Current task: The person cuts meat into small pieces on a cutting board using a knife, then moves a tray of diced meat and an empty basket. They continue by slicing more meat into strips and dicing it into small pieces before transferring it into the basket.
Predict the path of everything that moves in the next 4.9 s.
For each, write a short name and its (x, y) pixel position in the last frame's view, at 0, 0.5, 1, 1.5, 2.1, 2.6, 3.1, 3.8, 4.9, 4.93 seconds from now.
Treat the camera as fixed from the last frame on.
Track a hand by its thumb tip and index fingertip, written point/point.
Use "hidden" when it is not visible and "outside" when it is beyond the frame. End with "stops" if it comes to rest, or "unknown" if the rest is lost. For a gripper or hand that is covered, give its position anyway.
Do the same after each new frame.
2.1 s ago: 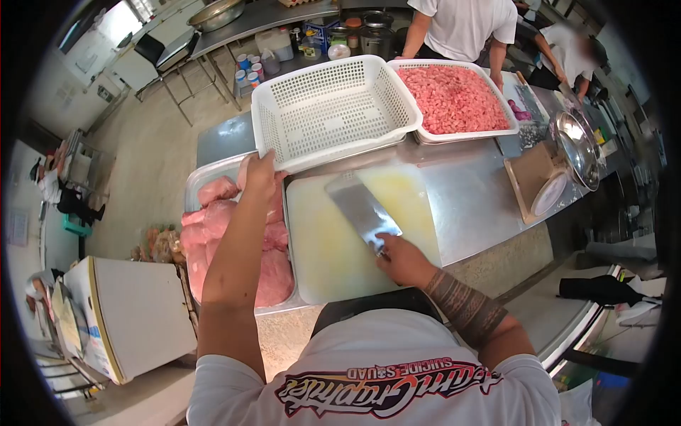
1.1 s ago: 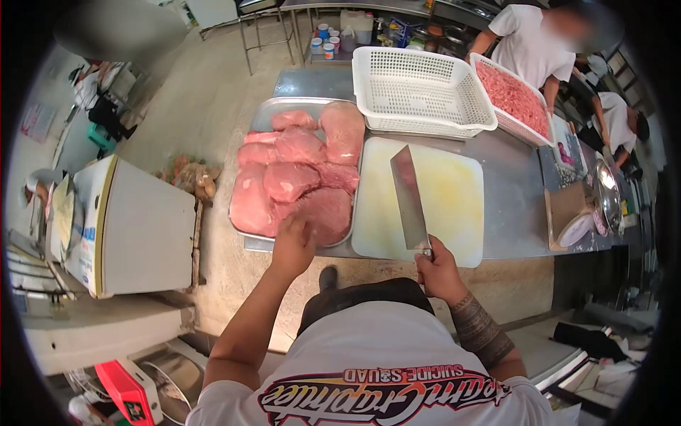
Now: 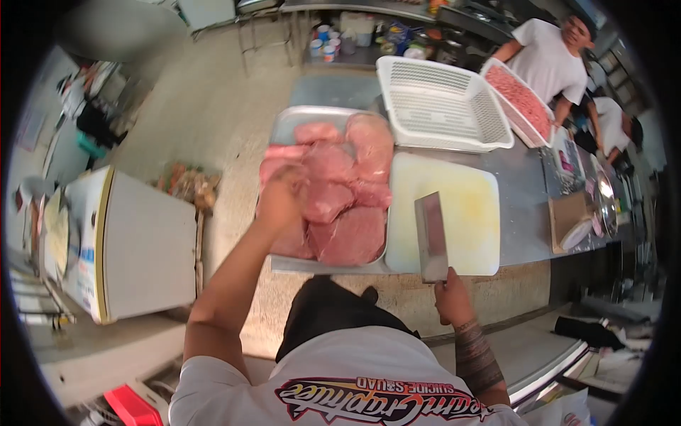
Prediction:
steel cleaver: (431, 240) (422, 241) (425, 243) (471, 280) (478, 259) (480, 229) (483, 219) (485, 224) (470, 223) (471, 222)
small raw meat chunk: (318, 133) (330, 133) (338, 128) (437, 245) (433, 234) (440, 233) (458, 232) stops
left hand: (307, 187)/(308, 177) (330, 139)/(326, 124) (340, 142)/(341, 122) (428, 242)/(449, 234) (427, 246)/(436, 216) (444, 247)/(443, 209) (468, 247)/(457, 216) (460, 210)/(451, 200) (448, 168)/(445, 185) (448, 167)/(445, 184)
right hand: (438, 283)/(443, 276) (411, 290)/(418, 288) (418, 290)/(424, 288) (461, 319)/(465, 315) (472, 302)/(477, 295) (488, 269)/(491, 262) (501, 261)/(499, 242) (513, 260)/(515, 254) (496, 253)/(496, 247) (497, 252)/(497, 246)

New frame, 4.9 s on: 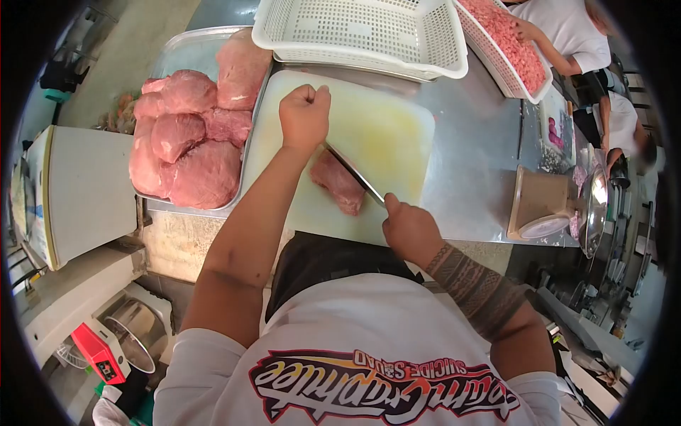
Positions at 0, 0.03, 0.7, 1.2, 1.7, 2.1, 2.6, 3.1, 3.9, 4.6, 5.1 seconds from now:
steel cleaver: (350, 170) (351, 169) (340, 168) (353, 183) (337, 173) (352, 190) (334, 173) (347, 196) (338, 196) (325, 185) (390, 171)
left hand: (325, 87)/(315, 111) (325, 86)/(316, 110) (311, 91)/(303, 115) (317, 83)/(310, 109) (307, 92)/(300, 115) (310, 90)/(304, 117) (304, 96)/(297, 118) (309, 101)/(303, 129) (305, 99)/(296, 126) (299, 103)/(291, 126) (296, 159)/(284, 138)
right hand: (394, 222)/(395, 213) (395, 221)/(397, 213) (389, 226)/(389, 215) (408, 241)/(409, 228) (381, 223)/(383, 213) (403, 246)/(405, 234) (379, 225)/(380, 215) (398, 252)/(401, 241) (385, 258)/(388, 247) (363, 241)/(364, 232) (410, 246)/(416, 239)

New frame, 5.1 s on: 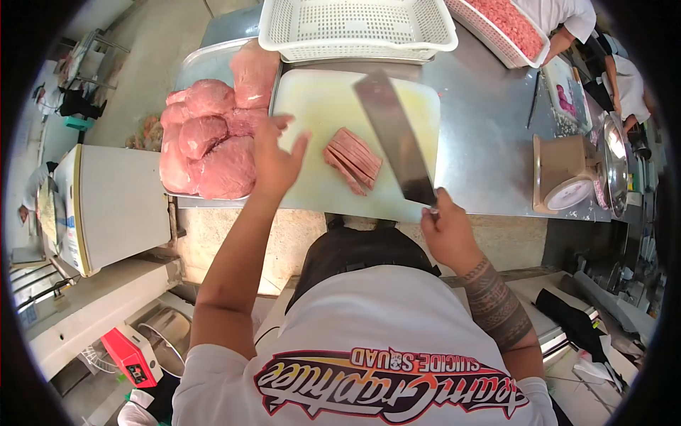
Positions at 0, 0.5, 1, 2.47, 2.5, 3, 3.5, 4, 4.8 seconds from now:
steel cleaver: (395, 138) (427, 155) (423, 148) (395, 199) (399, 193) (414, 158) (422, 150) (396, 139) (394, 144)
small raw meat chunk: (352, 160) (356, 161) (342, 167) (341, 158) (341, 158) (386, 144) (380, 140) (381, 141) (385, 132)
left hand: (307, 137)/(294, 119) (343, 178)/(351, 157) (322, 178)/(333, 167) (291, 158)/(300, 132) (298, 155)/(308, 129) (368, 150)/(383, 133) (369, 145)/(361, 118) (366, 140)/(360, 119) (365, 141)/(357, 125)
right hand: (425, 210)/(431, 203) (433, 210)/(442, 210) (431, 205)/(442, 175) (428, 260)/(423, 218) (429, 256)/(428, 212) (428, 223)/(439, 175) (444, 218)/(448, 196) (449, 203)/(450, 190) (447, 205)/(444, 192)

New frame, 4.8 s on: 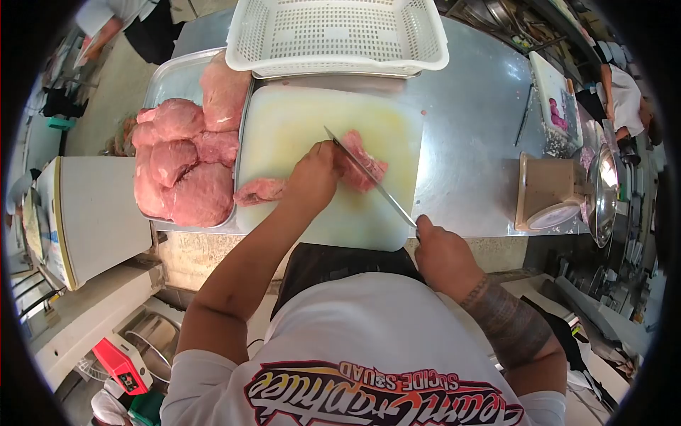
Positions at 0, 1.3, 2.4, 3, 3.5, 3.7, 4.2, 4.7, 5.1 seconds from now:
steel cleaver: (369, 177) (351, 159) (353, 177) (341, 130) (425, 189) (425, 191) (423, 200) (420, 177) (401, 163)
small raw meat chunk: (361, 162) (358, 166) (357, 163) (355, 177) (362, 169) (388, 193) (382, 187) (373, 170) (371, 166)
left hand: (339, 170)/(331, 153) (339, 174)/(330, 159) (337, 172)/(329, 163) (335, 171)/(332, 157) (371, 191)/(381, 192) (363, 174)/(389, 175) (354, 193)/(387, 165) (373, 183)/(358, 151) (375, 176)/(353, 142)
right hand: (421, 243)/(420, 230) (404, 230)/(406, 217) (405, 247)/(407, 234) (385, 205)/(390, 187) (411, 254)/(419, 250) (408, 255)/(415, 250) (404, 259)/(410, 253) (418, 243)/(423, 239) (425, 229)/(429, 220)

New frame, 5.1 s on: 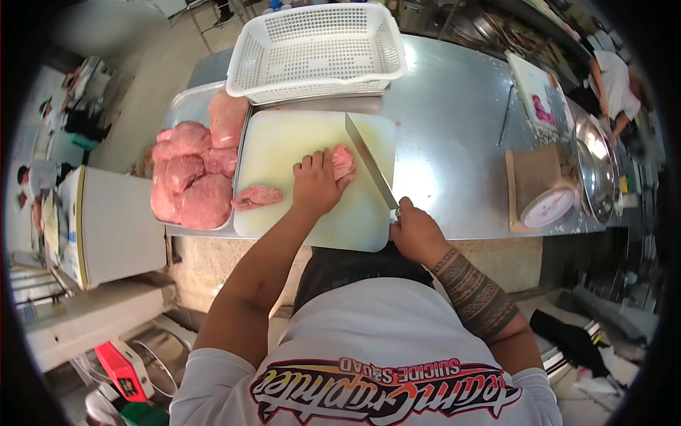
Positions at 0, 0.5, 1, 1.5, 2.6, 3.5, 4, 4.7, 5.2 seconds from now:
steel cleaver: (370, 163) (366, 161) (349, 152) (363, 168) (363, 171) (358, 173) (358, 179) (363, 188) (375, 210)
small raw meat chunk: (339, 165) (344, 162) (340, 163) (333, 170) (333, 170) (333, 168) (323, 177) (327, 180) (331, 181)
left hand: (351, 179)/(329, 150) (348, 167)/(335, 151) (348, 167)/(337, 155) (325, 132)/(321, 120) (292, 77)/(286, 68) (347, 187)/(330, 156) (338, 196)/(323, 162) (335, 198)/(323, 162) (331, 178)/(321, 152)
right hand: (400, 223)/(404, 216) (398, 219)/(404, 211) (378, 209)/(382, 199) (393, 232)/(396, 225) (390, 234)/(393, 228) (389, 240)/(392, 227) (376, 247)/(385, 236) (375, 253)/(386, 243) (390, 271)/(399, 262)

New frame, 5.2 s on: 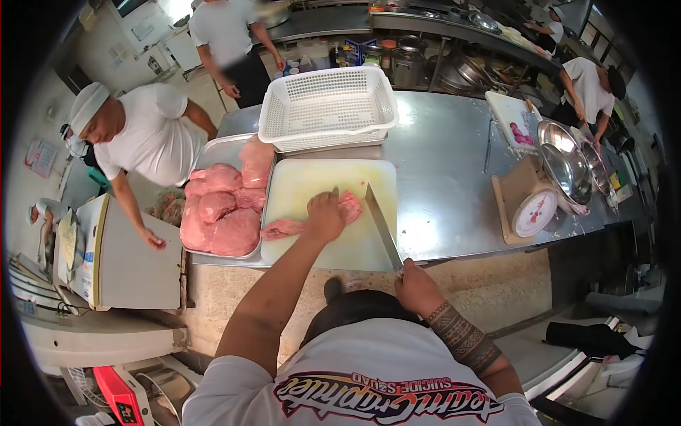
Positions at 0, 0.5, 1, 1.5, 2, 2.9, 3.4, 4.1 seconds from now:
steel cleaver: (383, 229) (385, 233) (388, 234) (396, 245) (398, 246) (365, 206) (349, 189) (335, 178)
left hand: (346, 209)/(337, 189) (360, 212)/(360, 202) (359, 279)/(358, 257) (361, 284)/(358, 258) (362, 284)/(358, 258) (356, 211)/(345, 196) (354, 210)/(343, 197) (351, 212)/(338, 200)
right hand: (401, 278)/(407, 271) (400, 283)/(407, 274) (406, 285)/(413, 275) (416, 301)/(424, 292) (418, 301)/(427, 293) (399, 253)/(402, 244) (381, 232)/(383, 224) (367, 218)/(369, 213)

